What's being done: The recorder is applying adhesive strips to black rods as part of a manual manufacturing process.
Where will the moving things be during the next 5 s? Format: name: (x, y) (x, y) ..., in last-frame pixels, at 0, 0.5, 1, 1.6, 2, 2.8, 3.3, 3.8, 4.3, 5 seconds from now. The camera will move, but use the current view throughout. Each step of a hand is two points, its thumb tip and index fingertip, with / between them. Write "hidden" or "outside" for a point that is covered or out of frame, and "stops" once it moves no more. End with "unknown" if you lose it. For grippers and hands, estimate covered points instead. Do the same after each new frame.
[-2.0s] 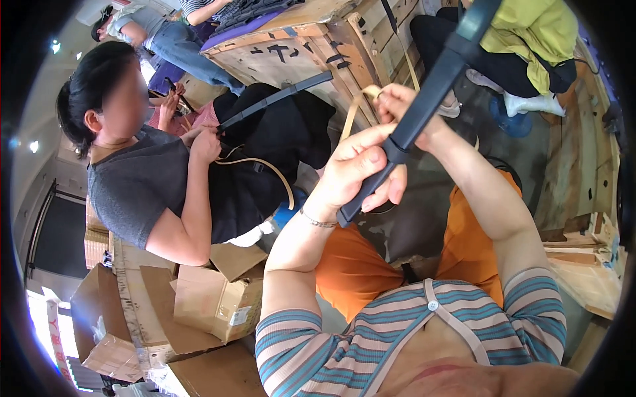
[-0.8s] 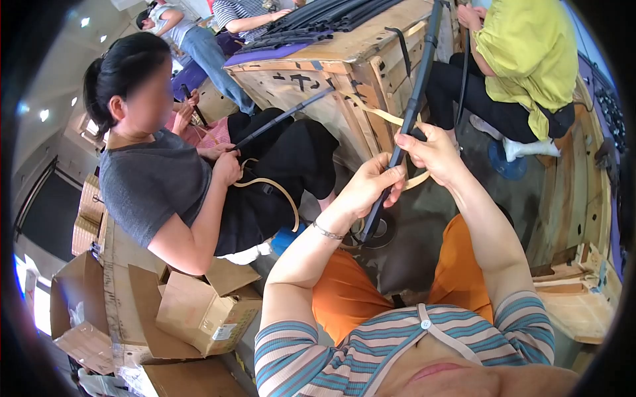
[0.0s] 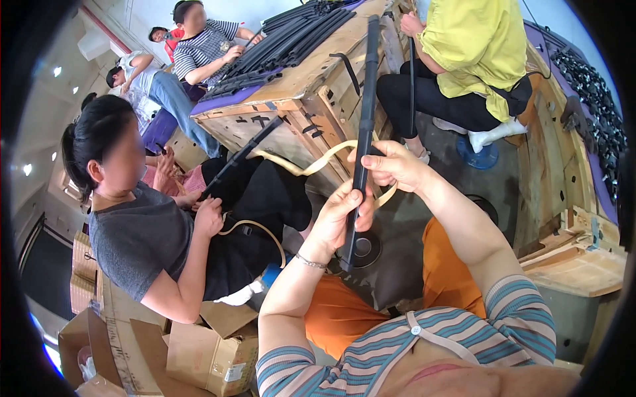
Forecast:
black rod: (366, 129) (279, 98) hidden hidden hidden hidden hidden hidden hidden hidden
black rod: hidden hidden hidden hidden hidden hidden (268, 55) (293, 110) (287, 117) (331, 131)
black adhesive strip with tan backing: (370, 147) (368, 156) (353, 165) (364, 172) (366, 177) (372, 175) (380, 156) (386, 144) (380, 123) (364, 172)
left hand: (357, 191)/(368, 192) (283, 113)/(295, 116) (245, 59)/(243, 62) (285, 59)/(264, 62) (292, 69)/(282, 70) (281, 48)/(278, 50) (261, 109)/(262, 105) (319, 169)/(330, 165) (306, 174)/(328, 175) (353, 167)/(352, 173)
right hand: (364, 159)/(354, 161) (365, 159)/(368, 168) (353, 171)/(355, 176) (368, 176)/(366, 185) (367, 179)/(369, 190) (373, 180)/(371, 189) (380, 161)/(384, 172) (385, 146)/(389, 160) (382, 123)/(385, 137) (369, 172)/(372, 179)

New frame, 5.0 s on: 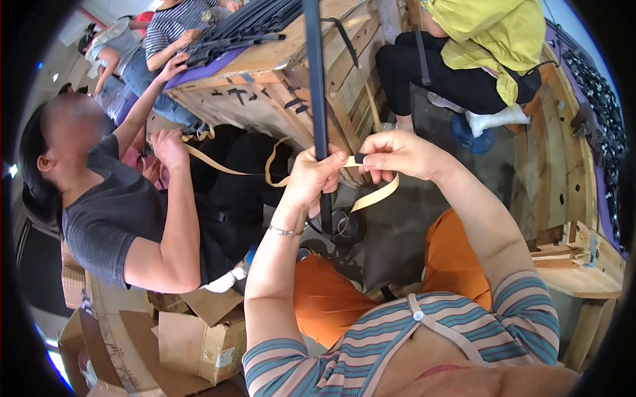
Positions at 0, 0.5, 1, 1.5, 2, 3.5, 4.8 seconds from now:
black rod: (319, 109) (349, 134) (352, 131) (352, 129) (352, 129) (347, 139) (323, 140)
black adhesive strip with tan backing: (358, 160) (394, 104) (384, 106) (383, 104) (384, 106) (384, 110) (379, 100)
left hand: (345, 152)/(343, 159) (337, 156)/(346, 168) (333, 156)/(338, 175) (333, 154)/(342, 169) (338, 155)/(341, 174) (344, 163)/(345, 150) (323, 156)/(330, 155)
right hand: (365, 161)/(367, 169) (392, 89)/(392, 101) (384, 96)/(387, 105) (383, 98)/(386, 108) (381, 95)/(387, 107) (381, 93)/(380, 104) (382, 97)/(379, 110)

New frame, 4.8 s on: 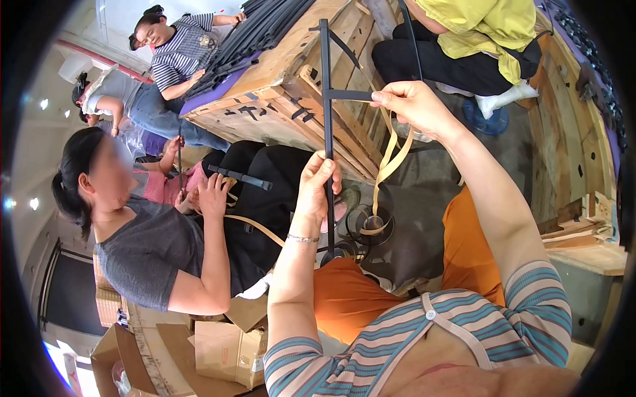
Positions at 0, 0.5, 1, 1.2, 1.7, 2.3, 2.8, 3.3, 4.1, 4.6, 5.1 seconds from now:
black rod: (329, 144) (322, 142) (327, 142) (328, 144) (345, 146) (377, 140) (362, 149) (384, 125) (305, 138) (342, 106) (333, 108)
black adhesive strip with tan backing: (374, 98) (372, 100) (372, 100) (366, 102) (362, 105) (353, 114) (351, 90) (375, 65) (344, 174) (350, 135) (345, 140)
left hand: (330, 159)/(338, 158) (316, 161)/(337, 163) (319, 159)/(344, 159) (323, 158)/(343, 159) (336, 158)/(356, 172) (361, 161)/(377, 189) (349, 162)/(363, 192) (371, 169)/(384, 188) (334, 161)/(331, 166) (331, 157)/(344, 169) (326, 157)/(339, 168)
right hand: (375, 95)/(375, 107) (371, 99)/(375, 109) (372, 100)/(375, 107) (369, 104)/(366, 102) (364, 109)/(364, 114) (356, 117)/(354, 123) (360, 95)/(346, 103) (395, 65)/(380, 74) (349, 173)/(349, 180) (353, 125)/(353, 137) (349, 143)/(348, 152)

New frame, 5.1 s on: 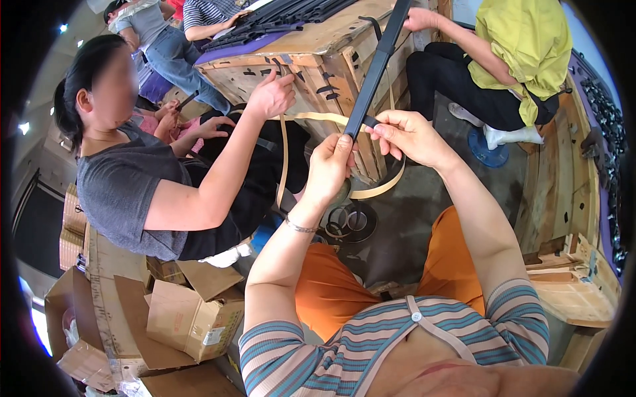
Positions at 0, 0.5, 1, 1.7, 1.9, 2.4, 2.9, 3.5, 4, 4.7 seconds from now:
black rod: (368, 91) (354, 92) (366, 86) (370, 86) (373, 85) (365, 97) (355, 86) (343, 82) (332, 86) (337, 89)
left hand: (347, 135)/(356, 149) (337, 131)/(351, 144) (346, 134)/(356, 148) (349, 136)/(356, 150) (351, 137)/(356, 152) (336, 128)/(356, 147) (338, 135)/(353, 136) (327, 129)/(344, 132) (319, 127)/(336, 127) (318, 126)/(344, 131)

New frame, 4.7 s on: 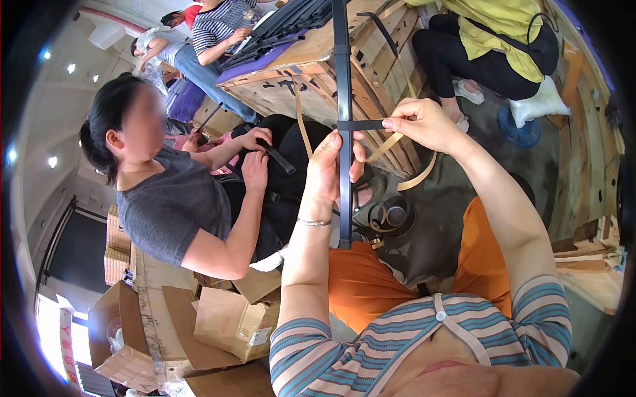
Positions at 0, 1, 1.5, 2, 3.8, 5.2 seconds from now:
black rod: (344, 93) (358, 99) (360, 101) (408, 92) hidden (369, 99)
black adhesive strip with tan backing: (383, 125) (373, 116) (381, 117) (425, 77) (377, 143) (375, 144)
left hand: (332, 132)/(358, 132) (347, 135)/(372, 156) (348, 132)/(370, 153) (387, 158)/(397, 172) unknown
right hand: (387, 124)/(391, 128) (377, 116)/(377, 126) (368, 131)/(369, 139) (416, 81)/(417, 91) (376, 137)/(382, 139) (373, 143)/(384, 147)

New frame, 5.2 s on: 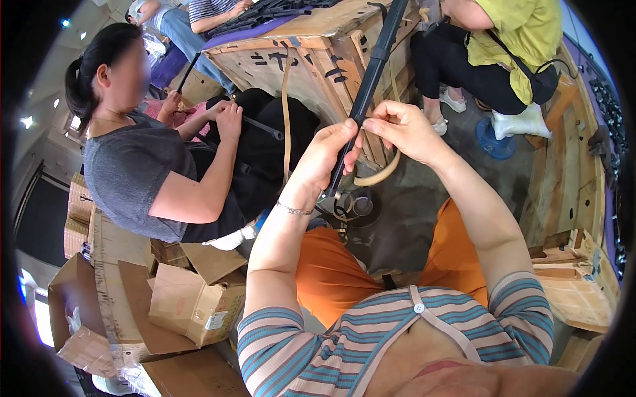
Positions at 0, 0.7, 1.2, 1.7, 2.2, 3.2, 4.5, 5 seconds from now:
black rod: (371, 79) (341, 71) (338, 75) (336, 78) (321, 78) (352, 78) (361, 78) (393, 66)
black adhesive strip with tan backing: (368, 125) (368, 118) (370, 119) (373, 123) (373, 124) (352, 126) (362, 121) (378, 120)
left hand: (353, 122)/(362, 139) (330, 122)/(347, 119) (330, 118)/(338, 119) (343, 129)/(342, 121) (308, 128)/(342, 102) (329, 127)/(363, 126) (344, 117)/(355, 109) (355, 128)/(378, 106)
right hand: (366, 123)/(375, 130) (371, 119)/(380, 127) (373, 119)/(382, 127) (375, 122)/(386, 128) (377, 124)/(389, 131) (350, 123)/(345, 129) (362, 125)/(361, 132) (367, 120)/(365, 131)

